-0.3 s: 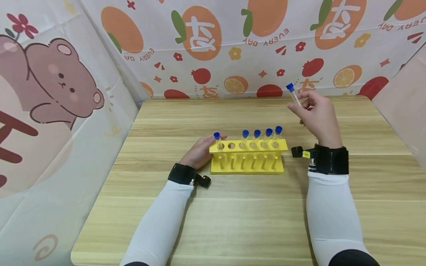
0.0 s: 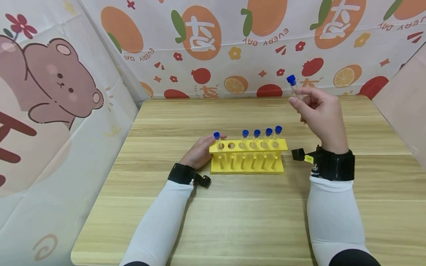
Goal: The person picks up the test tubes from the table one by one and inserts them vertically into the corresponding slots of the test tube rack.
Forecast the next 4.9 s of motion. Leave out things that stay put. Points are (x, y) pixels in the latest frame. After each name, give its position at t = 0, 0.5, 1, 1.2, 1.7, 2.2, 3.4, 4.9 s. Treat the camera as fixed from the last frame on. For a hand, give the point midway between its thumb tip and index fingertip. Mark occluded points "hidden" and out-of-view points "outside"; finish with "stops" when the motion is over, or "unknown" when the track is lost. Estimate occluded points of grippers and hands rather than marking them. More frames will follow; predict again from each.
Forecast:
clear test tube with blue cap: (299, 97) (299, 95) (278, 109) (265, 113) (242, 123) (234, 129) (231, 138) (231, 145)
right hand: (282, 95) (281, 90) (264, 98) (250, 105) (228, 117) (221, 122) (217, 128) (219, 134)

